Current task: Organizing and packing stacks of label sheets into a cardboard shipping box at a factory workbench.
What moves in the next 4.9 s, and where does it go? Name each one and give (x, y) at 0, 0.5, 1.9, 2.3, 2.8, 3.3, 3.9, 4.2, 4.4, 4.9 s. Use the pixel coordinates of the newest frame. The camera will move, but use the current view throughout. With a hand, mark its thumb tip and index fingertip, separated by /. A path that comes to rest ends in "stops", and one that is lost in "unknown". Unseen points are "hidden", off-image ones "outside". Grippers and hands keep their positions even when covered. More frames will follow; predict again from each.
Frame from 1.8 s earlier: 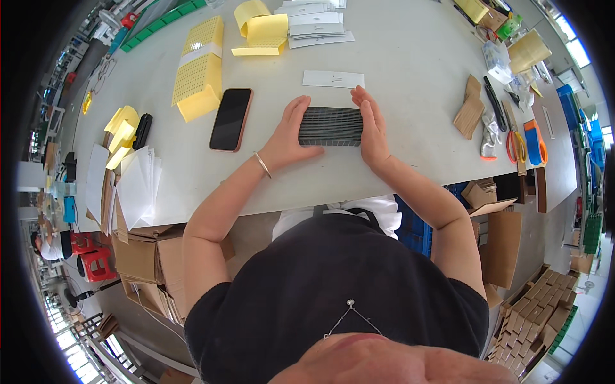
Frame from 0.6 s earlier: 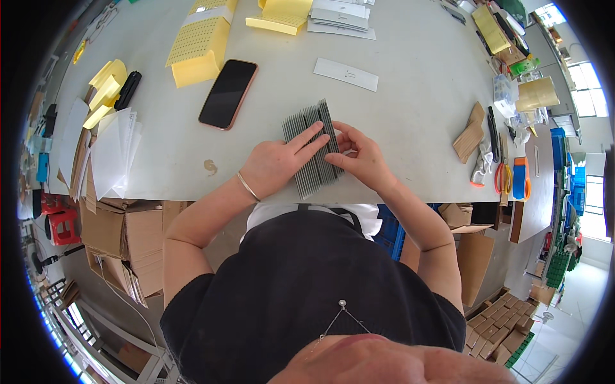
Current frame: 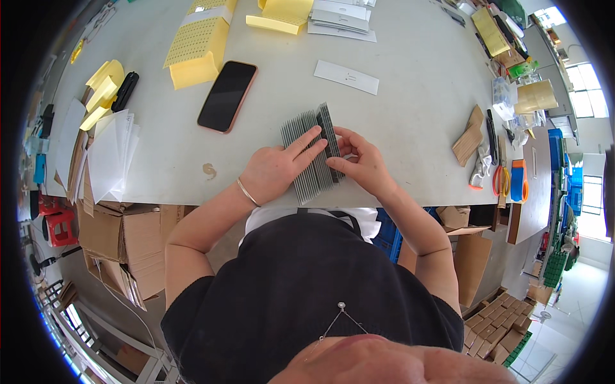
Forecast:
thick stack of label cards: (312, 152) (317, 150) (316, 151) (318, 149) (317, 150) (316, 150) (322, 146) (321, 144) (317, 159) (398, 189)
thin bunch of white label cards: hidden hidden hidden hidden hidden hidden (291, 166) (293, 184) stops
left hand: (292, 163)/(321, 142) (296, 161)/(310, 144) (296, 164)/(304, 150) (299, 164)/(307, 152) (293, 166)/(301, 154) (293, 167)/(300, 155) (274, 169)/(278, 162) (286, 142)/(300, 130) (303, 137)/(338, 126) (372, 179)/(388, 163)
right hand: (330, 162)/(332, 129) (322, 164)/(331, 136) (316, 169)/(326, 138) (322, 166)/(318, 142) (310, 176)/(318, 144) (309, 175)/(318, 143) (310, 176)/(318, 143) (307, 175)/(314, 137) (313, 188)/(322, 132) (397, 209)/(429, 180)

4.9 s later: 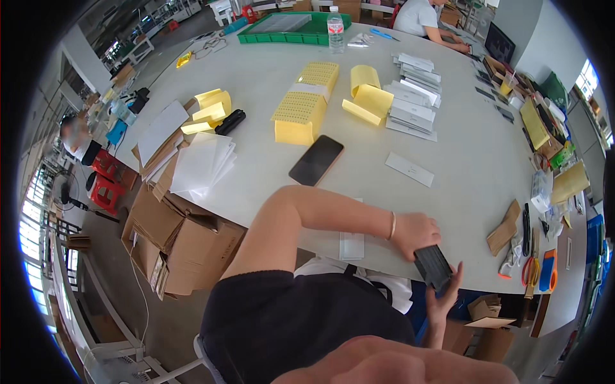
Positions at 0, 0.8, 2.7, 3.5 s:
thick stack of label cards: (433, 268) (430, 276) (458, 348) (454, 348)
left hand: (414, 255)/(429, 244) (414, 267)/(445, 256) unknown
right hand: (429, 287)/(461, 263) (414, 285)/(445, 278) (445, 347)/(466, 354) (442, 343)/(451, 350)

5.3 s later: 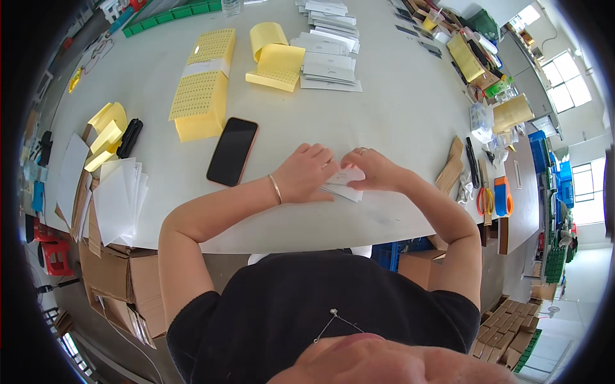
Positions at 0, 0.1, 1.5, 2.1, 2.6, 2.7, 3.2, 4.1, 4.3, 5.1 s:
small stack of white label cards: (329, 75) (329, 75) (329, 110) (331, 109) (325, 114) (325, 117) (332, 174) (340, 182) stops
left hand: (328, 192)/(330, 168) (331, 173)/(330, 147) (305, 122)/(315, 81) (303, 122)/(321, 82) (303, 124)/(306, 106) (304, 125)/(305, 108) (309, 187)/(308, 163) (284, 86)/(269, 78) (326, 67)/(315, 60) (329, 47)/(311, 47)
right hand: (351, 179)/(347, 161) (347, 165)/(341, 146) (342, 111)/(335, 101) (342, 106)/(337, 99) (335, 130)/(332, 108) (336, 132)/(332, 111) (346, 192)/(341, 165) (371, 87)/(371, 80) (370, 64)/(372, 60) (347, 47)/(347, 44)

